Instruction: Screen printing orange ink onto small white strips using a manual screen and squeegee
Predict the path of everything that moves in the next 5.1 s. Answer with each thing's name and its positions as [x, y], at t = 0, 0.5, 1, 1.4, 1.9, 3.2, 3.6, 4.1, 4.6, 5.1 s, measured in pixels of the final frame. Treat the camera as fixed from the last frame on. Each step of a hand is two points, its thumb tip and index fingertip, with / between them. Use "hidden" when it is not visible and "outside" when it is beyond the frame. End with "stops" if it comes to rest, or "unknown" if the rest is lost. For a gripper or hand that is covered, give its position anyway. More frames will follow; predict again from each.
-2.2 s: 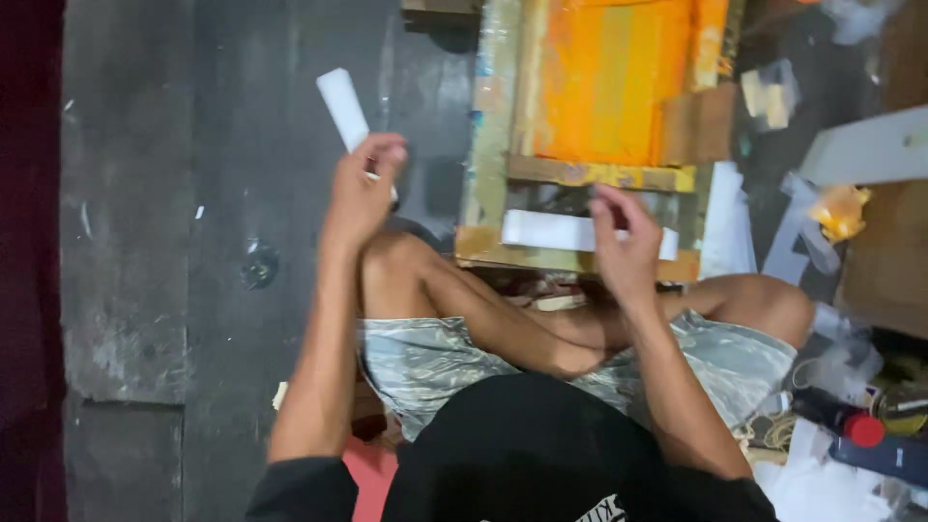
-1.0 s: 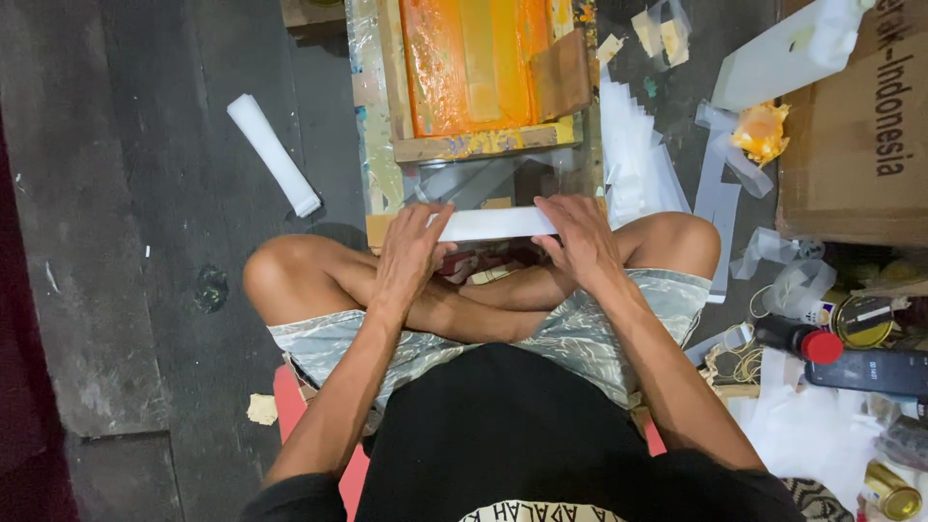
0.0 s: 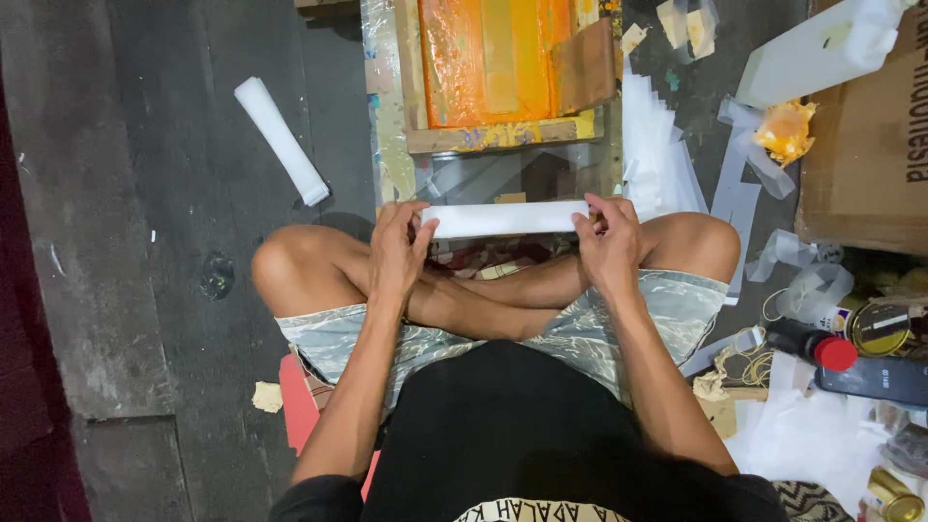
single translucent white strip: hidden hidden hidden hidden hidden [525, 144] [511, 176] [527, 209] [535, 213] [499, 112]
wooden printing screen with orange ink: [496, 55] [496, 55] [496, 55] [496, 55] [496, 55] [496, 55] [496, 55] [496, 55] [496, 17] outside
left hand: [435, 220]/[427, 206] [415, 215]/[415, 200] [423, 210]/[426, 213] [433, 215]/[429, 218] [440, 214]/[439, 210] [463, 207]/[465, 187] [486, 167]/[492, 168] [464, 147]/[454, 129] [424, 151]/[403, 123] [406, 36]/[366, 1]
right hand: [577, 217]/[589, 195] [577, 214]/[590, 193] [575, 214]/[591, 192] [576, 214]/[592, 192] [573, 214]/[593, 190] [551, 141]/[551, 130] [524, 161]/[533, 136] [543, 203]/[550, 171] [552, 209]/[546, 196] [531, 160]/[520, 143]

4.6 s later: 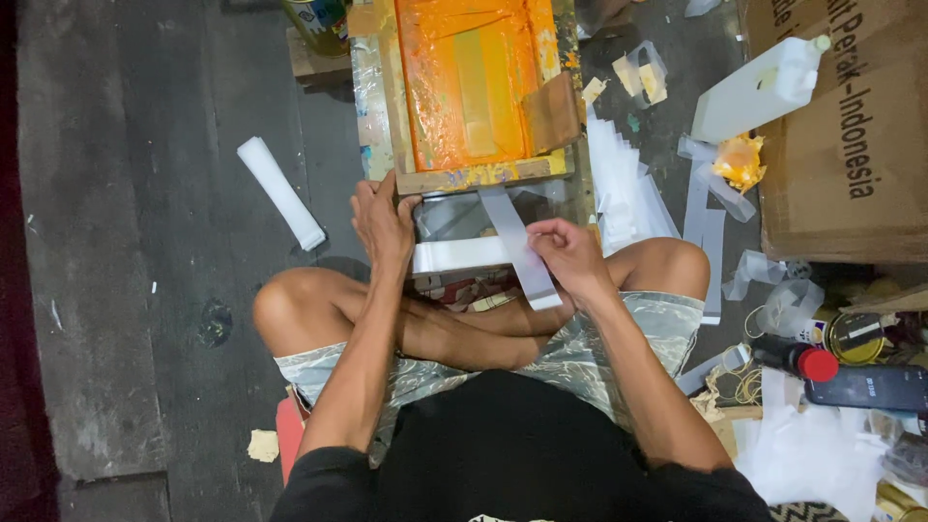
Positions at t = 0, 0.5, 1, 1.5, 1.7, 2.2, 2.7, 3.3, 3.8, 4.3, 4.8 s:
stack of white strips: [490, 252] [490, 252] [490, 252] [490, 252] [490, 252] [490, 252] [491, 254] [492, 259] [492, 238] [503, 239] [507, 228]
single translucent white strip: [519, 246] [480, 159] [480, 132] [480, 133] [479, 135] hidden hidden hidden hidden hidden hidden
wooden printing screen with orange ink: [473, 80] outside outside outside outside [470, 54] [476, 86] [472, 100] stops
left hand: [414, 196]/[394, 172] [394, 99]/[359, 72] [379, 78]/[348, 45] [381, 79]/[348, 46] [380, 80]/[348, 49] [420, 181]/[394, 164] [421, 205]/[388, 180] [444, 286]/[456, 253] [441, 253]/[433, 253] [486, 261]/[466, 223] [454, 238]/[433, 202]
right hand: [534, 243]/[528, 230] [512, 199]/[501, 185] [492, 199]/[488, 187] [498, 208]/[489, 182] [498, 208]/[489, 183] [521, 233]/[503, 229] [519, 240]/[508, 227] [537, 267]/[522, 252] [539, 237]/[542, 233] [554, 256]/[522, 218] [567, 221]/[580, 187]

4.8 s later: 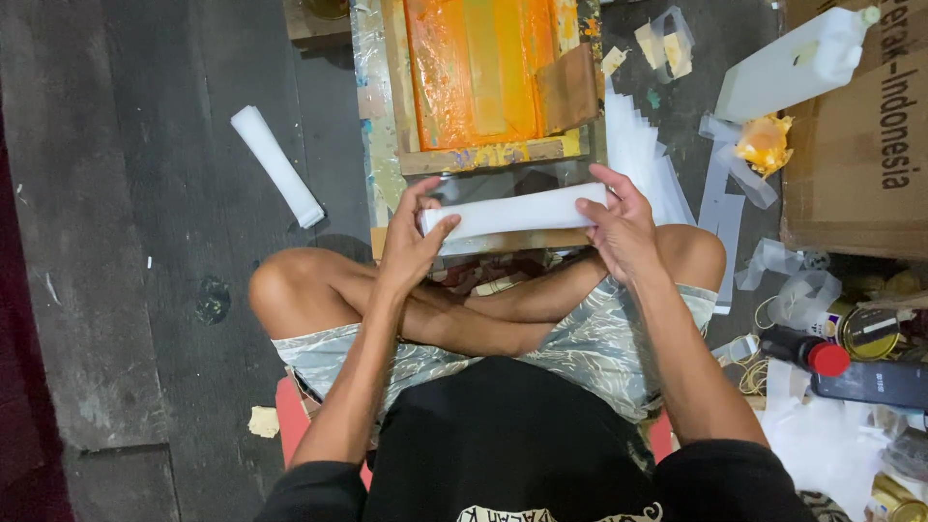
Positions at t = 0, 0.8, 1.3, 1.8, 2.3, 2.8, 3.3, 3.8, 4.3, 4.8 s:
wooden squeegee: [566, 90] [566, 90] [566, 90] [566, 90] [566, 90] [566, 90] [566, 90] [566, 90] [565, 76] outside
left hand: [457, 220]/[436, 181] [455, 223]/[455, 206] [433, 211]/[434, 185] [447, 218]/[437, 188] [444, 234]/[448, 197] [447, 237]/[448, 202] [446, 236]/[445, 200] [456, 234]/[443, 194] [411, 102]/[394, 91] [417, 100]/[397, 91]
right hand: [577, 204]/[593, 168] [566, 218]/[554, 202] [570, 212]/[568, 178] [562, 199]/[569, 176] [561, 224]/[550, 184] [561, 228]/[551, 193] [558, 228]/[549, 190] [561, 222]/[560, 183] [556, 112]/[584, 75] [492, 26]/[483, 10]

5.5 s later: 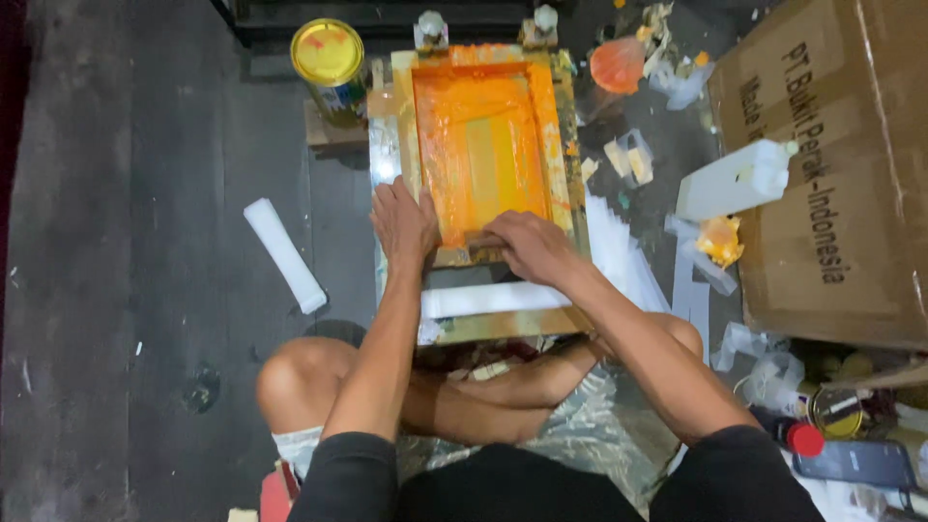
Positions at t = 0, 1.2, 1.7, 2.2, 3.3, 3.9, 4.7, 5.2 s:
wooden squeegee: [500, 244] [499, 238] [483, 133] [494, 236] [489, 212] [493, 197] [495, 232] [496, 219]
left hand: [426, 191]/[403, 182] [430, 192]/[401, 181] [426, 197]/[398, 181] [423, 197]/[380, 176] [420, 189]/[371, 185] stops
right hand: [503, 250]/[486, 234] [502, 248]/[482, 232] [480, 145]/[473, 136] [499, 249]/[482, 232] [500, 223]/[480, 198] [498, 206]/[479, 192] [511, 242]/[490, 217] [505, 233]/[489, 215]

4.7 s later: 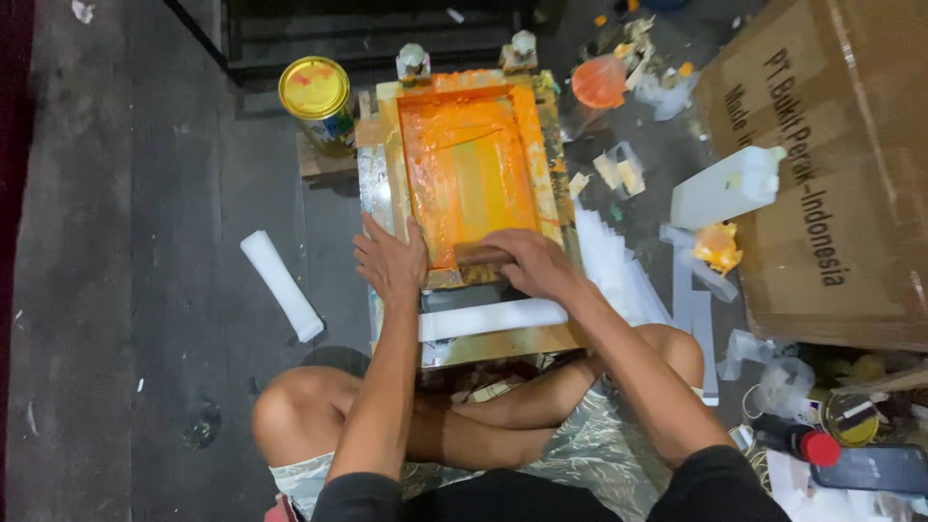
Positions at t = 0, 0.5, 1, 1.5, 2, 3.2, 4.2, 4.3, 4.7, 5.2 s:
wooden squeegee: [489, 258] [488, 246] [474, 178] [490, 263] [473, 159] [471, 167] [485, 249] [477, 214] [470, 174] [485, 261]
right hand: [505, 267]/[483, 243] [497, 259]/[481, 242] [479, 189]/[468, 172] [497, 267]/[481, 256] [470, 164]/[463, 146] [472, 178]/[461, 160] [493, 257]/[474, 247] [483, 222]/[467, 212] [473, 183]/[464, 168] [496, 269]/[478, 253]

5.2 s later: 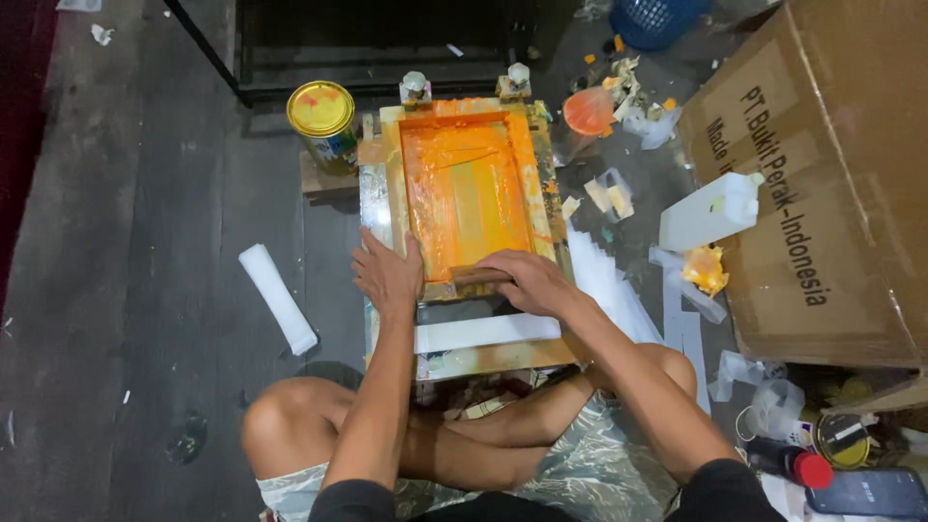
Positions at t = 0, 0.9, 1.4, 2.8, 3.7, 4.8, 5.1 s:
wooden squeegee: [483, 277] [473, 221] [485, 275] [483, 254] [477, 250] [473, 239] [481, 270]
left hand: [411, 237]/[364, 232] [411, 238]/[365, 232] [411, 234]/[363, 231] [408, 231]/[362, 226] [402, 229]/[364, 228] [399, 210]/[360, 207] [405, 218]/[358, 213]
right hand: [494, 285]/[476, 269] [482, 230]/[466, 211] [492, 277]/[476, 267] [484, 263]/[483, 248] [481, 254]/[476, 237] [488, 234]/[480, 230] [492, 264]/[485, 258]

